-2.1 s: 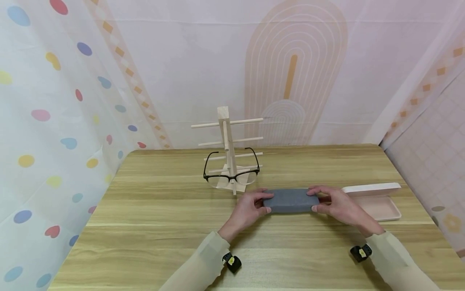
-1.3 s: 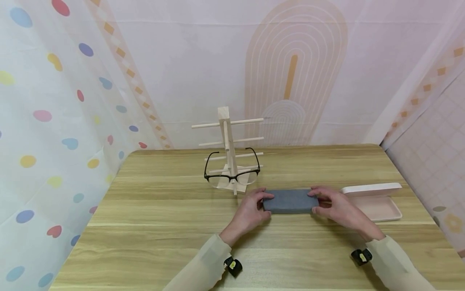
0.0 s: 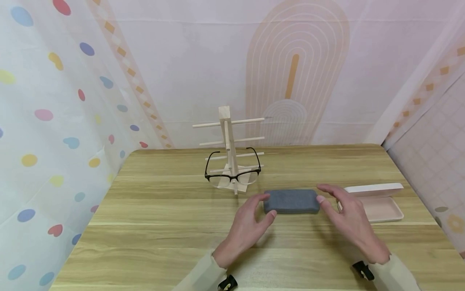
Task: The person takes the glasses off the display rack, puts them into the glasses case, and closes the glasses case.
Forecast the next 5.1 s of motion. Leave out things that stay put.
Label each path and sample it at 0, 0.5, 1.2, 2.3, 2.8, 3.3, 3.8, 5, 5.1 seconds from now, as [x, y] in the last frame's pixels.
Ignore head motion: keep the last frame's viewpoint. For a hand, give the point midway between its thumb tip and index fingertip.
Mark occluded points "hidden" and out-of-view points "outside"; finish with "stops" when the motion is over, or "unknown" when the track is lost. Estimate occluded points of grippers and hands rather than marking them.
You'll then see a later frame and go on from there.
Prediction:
left hand: [261, 202] [259, 203] [240, 197] [199, 180] [190, 172] [185, 168] [188, 167] [195, 170] [195, 170]
right hand: [307, 191] [304, 191] [294, 188] [268, 179] [261, 171] [257, 164] [257, 160] [249, 161] [249, 161]

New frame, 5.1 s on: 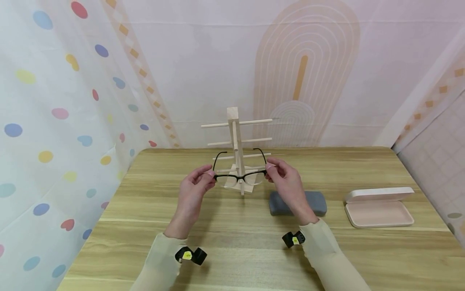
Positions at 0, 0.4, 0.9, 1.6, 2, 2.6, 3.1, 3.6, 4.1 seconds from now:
black-framed glasses: [240, 177] [241, 177] [241, 180] [242, 189] [245, 194] [249, 200] [252, 201] [253, 199] [258, 196]
left hand: [203, 169] [203, 170] [201, 171] [201, 178] [203, 183] [207, 191] [209, 193] [210, 192] [214, 190]
right hand: [255, 162] [256, 162] [256, 163] [259, 169] [261, 174] [265, 178] [269, 182] [270, 187] [277, 185]

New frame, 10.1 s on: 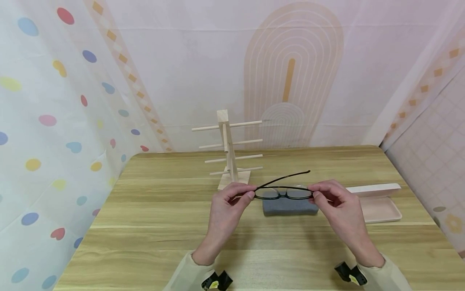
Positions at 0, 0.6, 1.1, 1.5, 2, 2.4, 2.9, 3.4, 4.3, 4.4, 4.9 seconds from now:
black-framed glasses: [283, 194] [282, 195] [288, 198] [297, 199] [303, 201] [313, 201] [324, 202] [333, 202] [350, 202] [352, 203] [360, 203]
left hand: [245, 190] [245, 192] [250, 194] [258, 198] [265, 197] [272, 197] [282, 199] [289, 199] [306, 199] [307, 199] [315, 200]
right hand: [300, 190] [300, 190] [304, 192] [312, 195] [322, 195] [331, 193] [340, 194] [349, 194] [368, 196] [370, 196] [378, 197]

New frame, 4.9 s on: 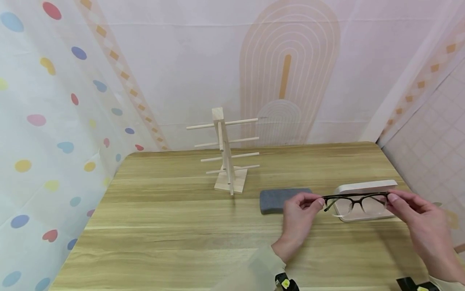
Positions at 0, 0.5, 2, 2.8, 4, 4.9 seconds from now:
black-framed glasses: [357, 201] [363, 201] [371, 200] [369, 202] [366, 204] [364, 204]
left hand: [312, 198] [319, 198] [330, 200] [330, 205] stops
right hand: [375, 194] [381, 194] [386, 191] [380, 194] unknown

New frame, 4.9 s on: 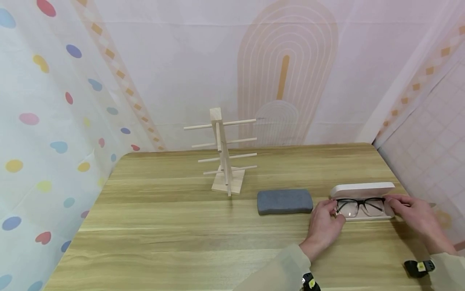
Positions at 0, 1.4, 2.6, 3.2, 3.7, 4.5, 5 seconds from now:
left hand: [328, 207] [329, 184] [332, 188] [334, 194] [335, 197] [335, 203] [334, 206]
right hand: [375, 195] [378, 180] unknown

